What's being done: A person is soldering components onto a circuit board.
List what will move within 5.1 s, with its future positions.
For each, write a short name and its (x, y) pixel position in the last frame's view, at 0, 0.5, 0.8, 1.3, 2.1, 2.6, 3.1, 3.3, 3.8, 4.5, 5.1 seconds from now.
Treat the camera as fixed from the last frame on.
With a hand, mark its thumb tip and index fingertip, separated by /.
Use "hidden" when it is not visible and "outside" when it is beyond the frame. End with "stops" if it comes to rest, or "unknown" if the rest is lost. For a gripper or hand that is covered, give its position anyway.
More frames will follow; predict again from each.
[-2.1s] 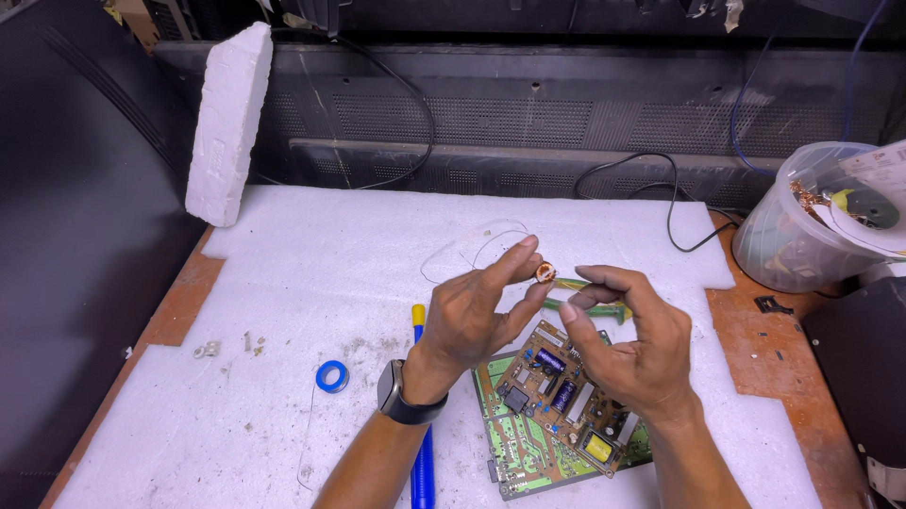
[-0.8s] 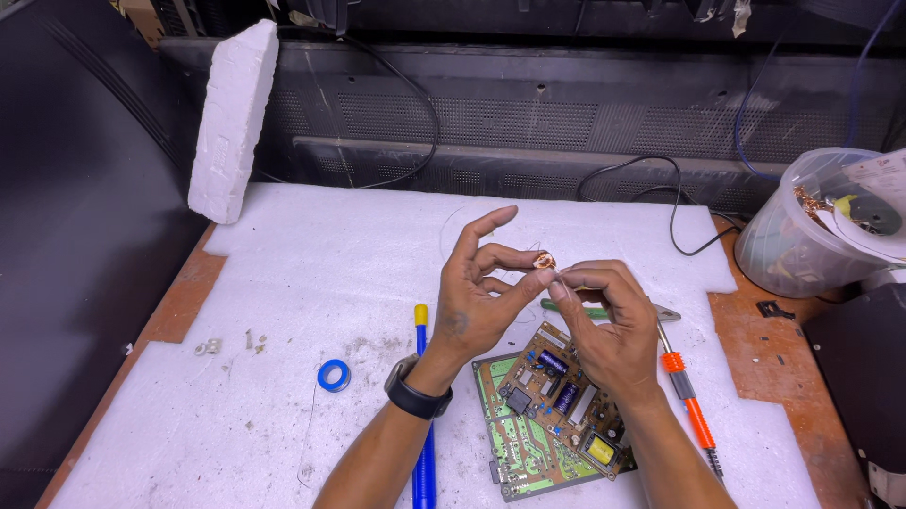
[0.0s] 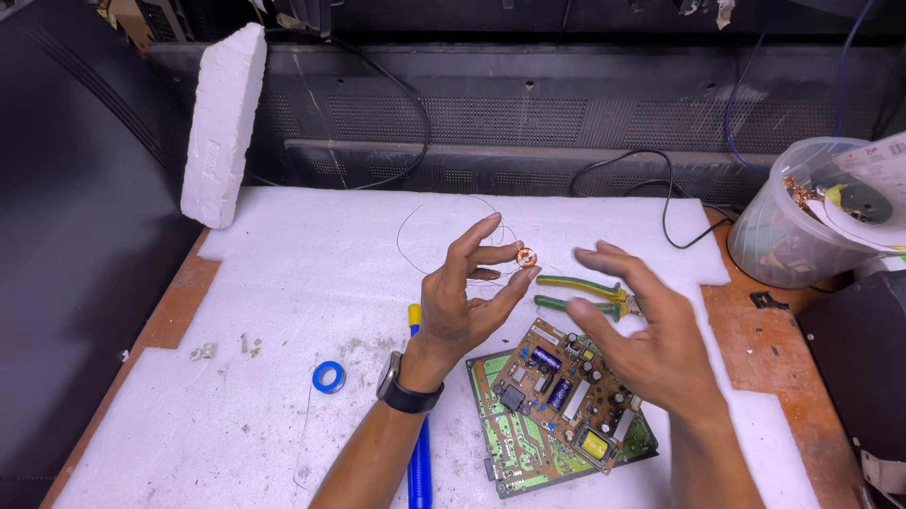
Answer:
small copper-wound toroid coil: (527, 257) (536, 264) (535, 264) (558, 282) (554, 269) (467, 222) (527, 261) (540, 270) (526, 259) (546, 273) (528, 251)
thin copper wire: (432, 201) (457, 234) (448, 221) (473, 236) (468, 225) (379, 175) (433, 183) (457, 207) (438, 194) (462, 198) (463, 193)
left hand: (533, 275)/(493, 220) (537, 275)/(517, 229) (535, 274)/(517, 228) (555, 295)/(550, 254) (556, 285)/(522, 221) (474, 238)/(426, 189) (530, 275)/(499, 228) (541, 281)/(532, 240) (530, 269)/(510, 227) (549, 286)/(528, 236) (531, 262)/(491, 208)
right hand: (572, 307)/(576, 256) (569, 282)/(569, 275) (569, 289)/(564, 279) (560, 294)/(580, 266) (571, 302)/(559, 301) (590, 334)/(596, 265) (568, 285)/(567, 275) (569, 284)/(569, 281) (570, 291)/(578, 268) (581, 282)/(562, 262) (567, 315)/(564, 327)

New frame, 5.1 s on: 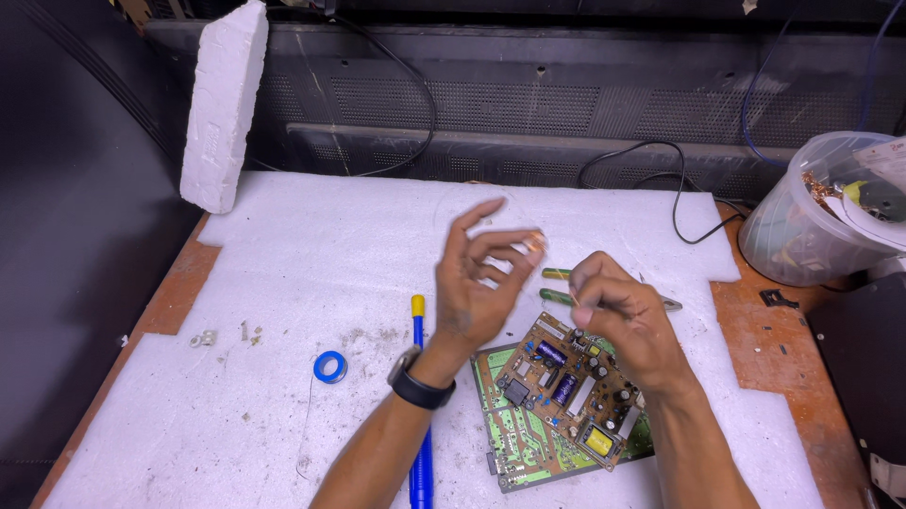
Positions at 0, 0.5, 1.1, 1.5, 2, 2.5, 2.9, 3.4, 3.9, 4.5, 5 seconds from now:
small copper-wound toroid coil: (538, 243) (493, 219) (550, 271) (577, 287) (572, 284) (572, 288) (560, 273) (545, 255) (500, 229) (553, 264) (574, 283)
thin copper wire: (471, 182) (407, 164) (456, 188) (486, 209) (488, 193) (499, 195) (469, 187) (472, 208) (399, 167) (455, 180) (494, 199)
left hand: (540, 255)/(500, 198) (500, 235)/(455, 185) (562, 290)/(538, 241) (577, 295)/(574, 267) (572, 289)/(574, 264) (570, 289)/(576, 265) (566, 299)/(536, 234) (550, 273)/(528, 231) (510, 248)/(470, 204) (560, 283)/(528, 240) (571, 292)/(560, 273)
right hand: (576, 310)/(573, 322) (647, 299)/(670, 228) (614, 281)/(622, 278) (593, 287)/(603, 291) (592, 285)/(595, 279) (583, 298)/(588, 285) (649, 277)/(598, 268) (599, 342)/(618, 355) (609, 326)/(602, 257) (600, 294)/(604, 297) (586, 291)/(594, 303)

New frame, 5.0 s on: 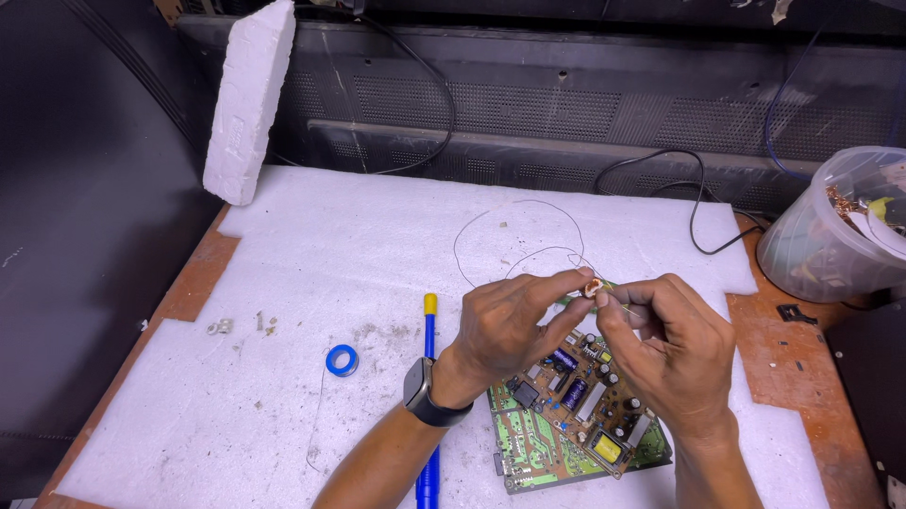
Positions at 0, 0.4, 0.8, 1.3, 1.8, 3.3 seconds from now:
small copper-wound toroid coil: (593, 287) (563, 265) (583, 279) (588, 288) (573, 270) (579, 276)
thin copper wire: (517, 201) (476, 177) (503, 204) (515, 213) (494, 188) (493, 186)
left hand: (590, 296)/(580, 276) (569, 279)/(541, 244) (584, 288)/(569, 265) (583, 297)/(587, 279) (575, 293)/(545, 235) (581, 290)/(568, 260)

